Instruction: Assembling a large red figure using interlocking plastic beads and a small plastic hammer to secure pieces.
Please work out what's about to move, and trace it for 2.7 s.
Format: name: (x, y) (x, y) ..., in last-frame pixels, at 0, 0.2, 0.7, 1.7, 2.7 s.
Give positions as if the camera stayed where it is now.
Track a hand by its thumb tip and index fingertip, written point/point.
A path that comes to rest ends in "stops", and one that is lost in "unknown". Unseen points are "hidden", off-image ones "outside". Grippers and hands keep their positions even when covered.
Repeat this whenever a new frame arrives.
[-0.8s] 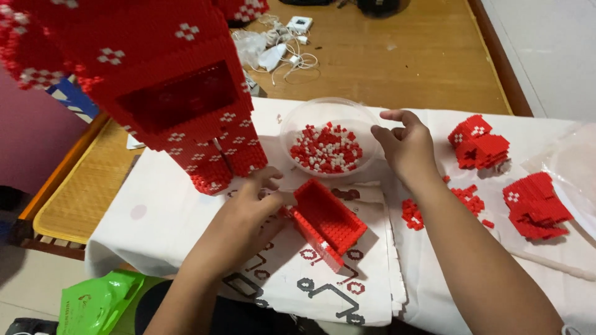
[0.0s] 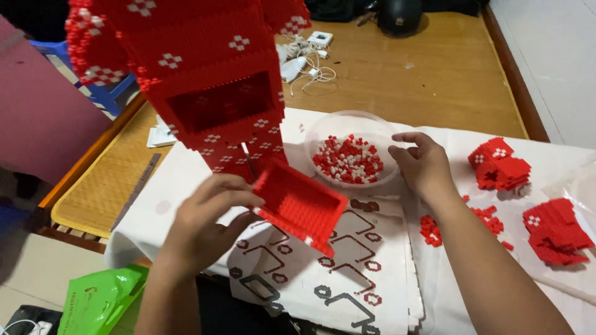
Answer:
red bead drawer box: (298, 207) (277, 182) (349, 230) stops
clear plastic bowl of red and white beads: (351, 150) (355, 151) (370, 152) (382, 142) (384, 151)
left hand: (257, 212)/(260, 201) (246, 205)/(239, 191) (315, 226)/(320, 212) (346, 125)/(354, 125) (350, 134)/(362, 133)
right hand: (393, 147)/(392, 141) (398, 152)/(396, 139) (418, 149)/(411, 140) (413, 141)/(429, 121) (387, 179)/(381, 172)

